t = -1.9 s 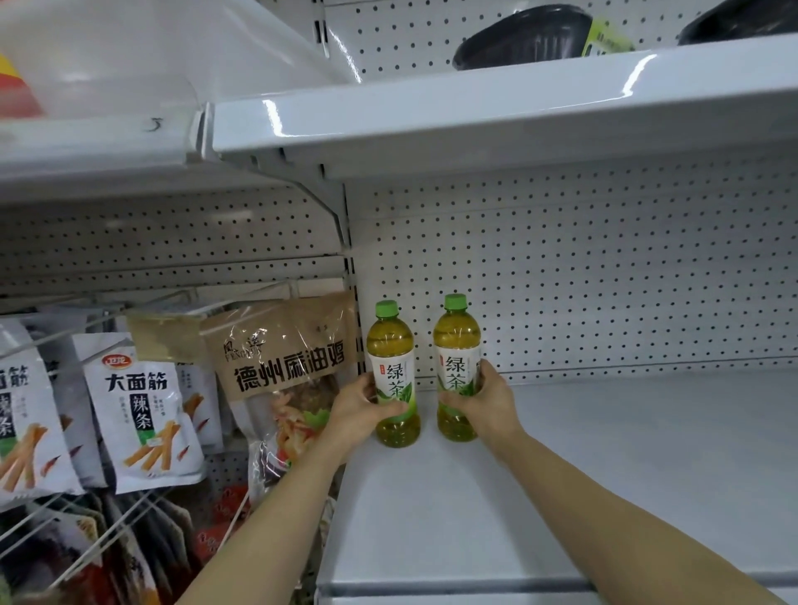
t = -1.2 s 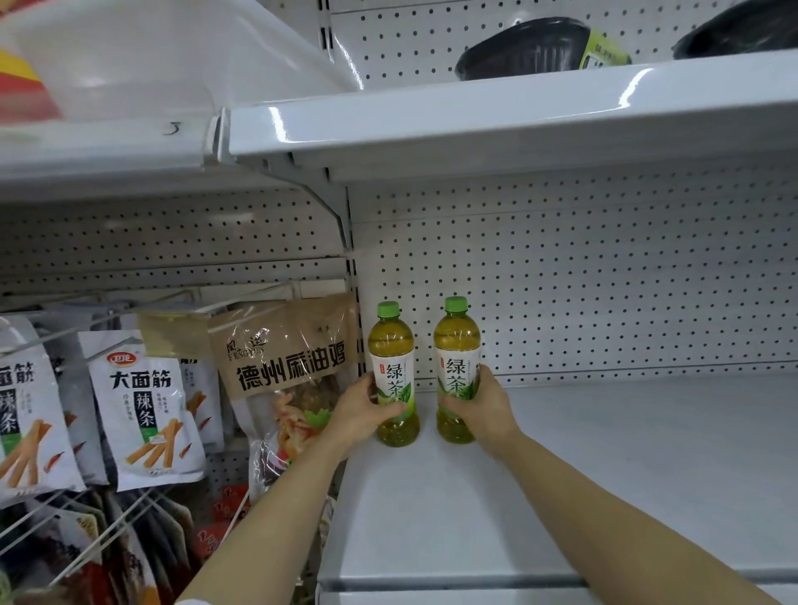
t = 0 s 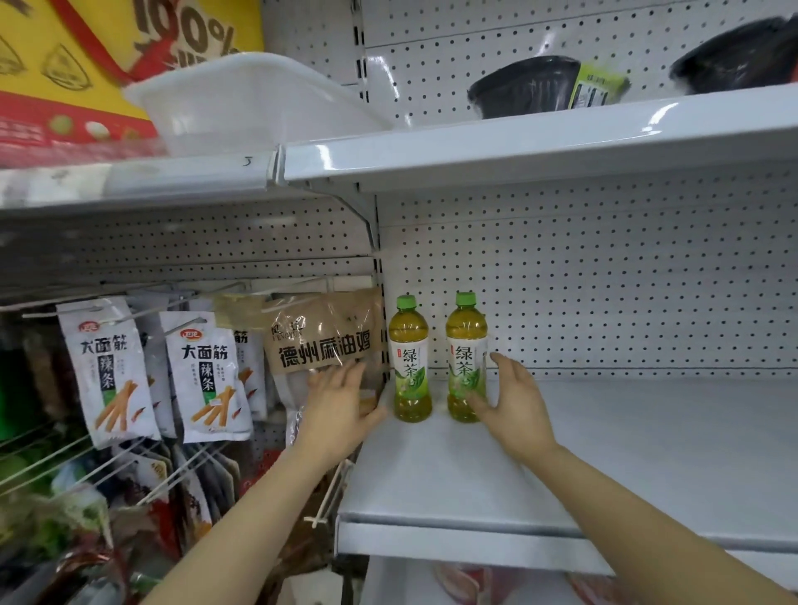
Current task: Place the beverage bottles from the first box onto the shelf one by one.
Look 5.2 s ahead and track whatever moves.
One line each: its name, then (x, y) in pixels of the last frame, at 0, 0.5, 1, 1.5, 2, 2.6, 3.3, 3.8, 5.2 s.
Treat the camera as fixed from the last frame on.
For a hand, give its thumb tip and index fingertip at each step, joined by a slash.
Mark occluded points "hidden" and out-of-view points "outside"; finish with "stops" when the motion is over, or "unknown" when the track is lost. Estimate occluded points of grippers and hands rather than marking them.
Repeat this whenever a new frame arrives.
green tea bottle: hidden outside outside outside outside outside outside outside (408, 398)
green tea bottle: hidden outside outside outside outside outside outside outside (477, 399)
left hand: (387, 403)/(364, 358) (310, 583)/(266, 500) outside outside outside outside outside outside (417, 375)/(402, 349)
right hand: (466, 389)/(491, 354) (473, 483)/(474, 418) outside outside outside outside outside outside/(375, 588) (461, 391)/(485, 345)

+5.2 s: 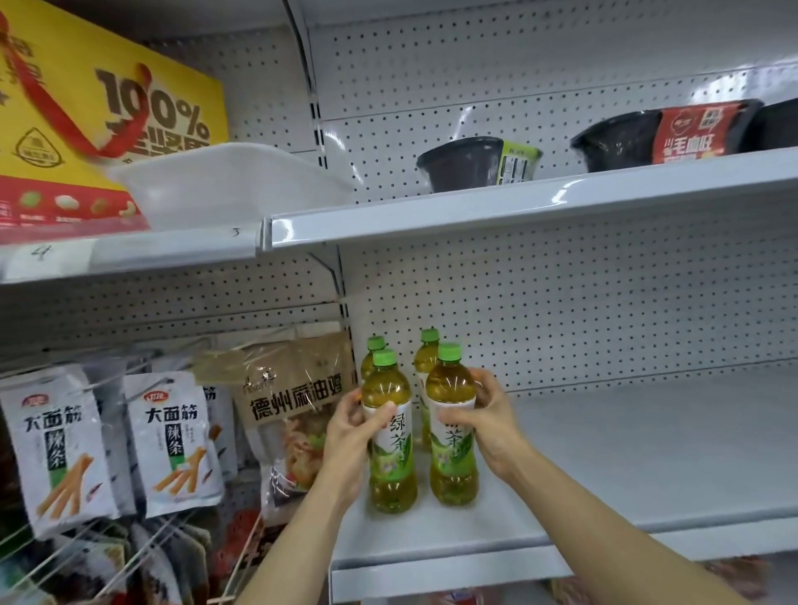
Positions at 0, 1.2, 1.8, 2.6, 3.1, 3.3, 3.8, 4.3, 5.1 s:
left hand: (395, 408)/(378, 385) (408, 470)/(378, 436) (407, 468)/(376, 434) (400, 473)/(368, 432) (326, 531)/(294, 478) outside/(243, 547) outside outside outside
right hand: (437, 419)/(453, 374) (437, 463)/(453, 419) (438, 458)/(452, 416) (446, 460)/(471, 422) (463, 460)/(475, 413) (467, 495)/(471, 435) outside outside outside

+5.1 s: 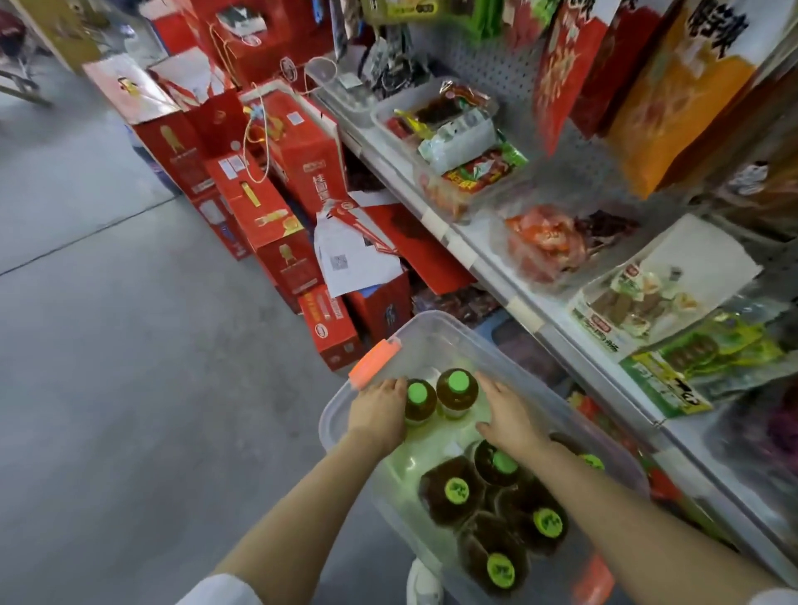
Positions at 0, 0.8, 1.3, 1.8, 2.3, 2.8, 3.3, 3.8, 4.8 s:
green tea bottle: (418, 403) (424, 376) (606, 404) hidden hidden hidden hidden hidden hidden
green tea bottle: (456, 394) (472, 390) (751, 464) hidden hidden hidden hidden hidden hidden
left hand: (394, 415)/(404, 377) (433, 404)/(420, 357) (669, 444)/(605, 336) unknown
right hand: (475, 420)/(475, 361) (459, 414)/(470, 372) (720, 475)/(772, 372) unknown

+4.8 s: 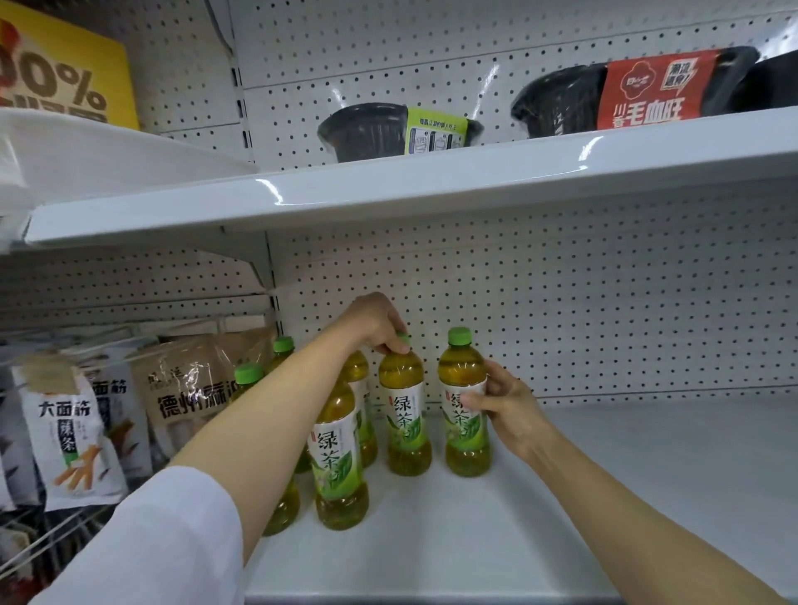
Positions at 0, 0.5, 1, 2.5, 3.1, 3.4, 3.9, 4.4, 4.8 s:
green tea bottle: (404, 405) (404, 404) (403, 402) (402, 385) stops
green tea bottle: (464, 403) (458, 397) (456, 396) (454, 383) stops
left hand: (411, 352)/(404, 330) (409, 349)/(403, 329) (408, 348)/(402, 327) (302, 418)/(286, 357) outside outside unknown
right hand: (461, 405)/(464, 363) (456, 394)/(457, 358) (453, 393)/(454, 357) (428, 386)/(438, 327) outside/(279, 589) outside outside outside outside

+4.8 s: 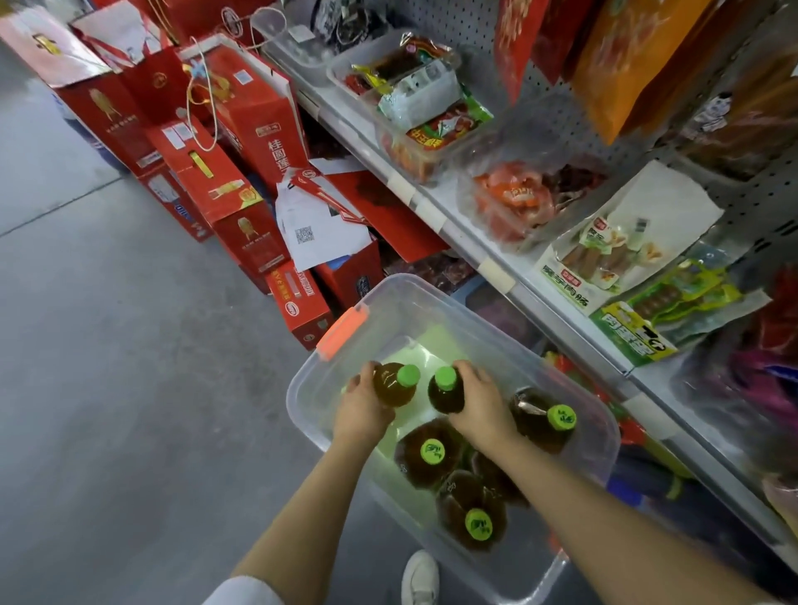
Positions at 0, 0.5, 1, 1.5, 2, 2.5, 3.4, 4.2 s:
green tea bottle: (393, 385) (399, 350) (473, 307) hidden hidden hidden hidden hidden
green tea bottle: (446, 390) (457, 365) (621, 358) hidden hidden hidden hidden hidden
left hand: (395, 409)/(380, 367) (419, 360)/(389, 331) (508, 315)/(459, 264) unknown
right hand: (443, 412)/(451, 364) (443, 380)/(471, 334) (621, 369)/(651, 275) unknown

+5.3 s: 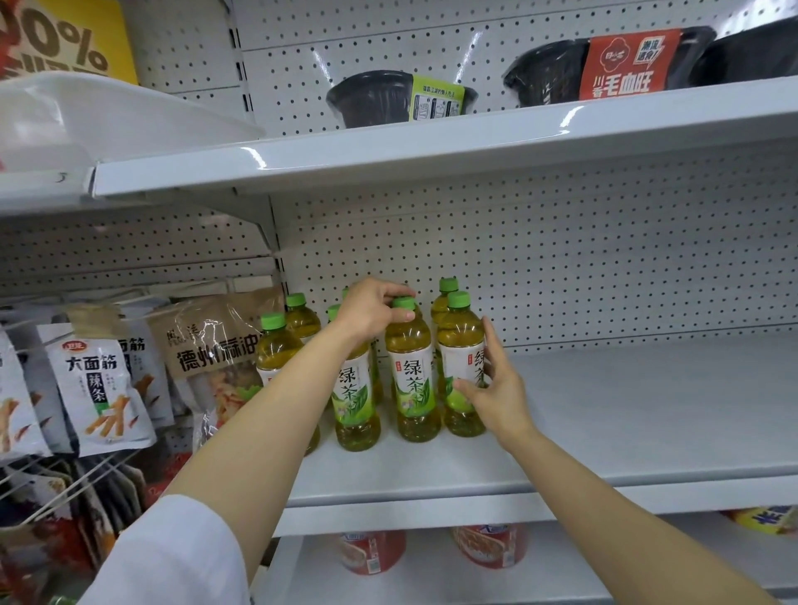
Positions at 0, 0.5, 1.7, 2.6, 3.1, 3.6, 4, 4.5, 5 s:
left hand: (412, 318)/(413, 291) (413, 319)/(416, 290) (369, 322)/(367, 284) (261, 450)/(243, 373) outside outside outside outside outside
right hand: (454, 383)/(484, 319) (454, 384)/(484, 319) (453, 369)/(490, 310) (436, 368)/(459, 314) outside/(408, 530) outside outside outside outside

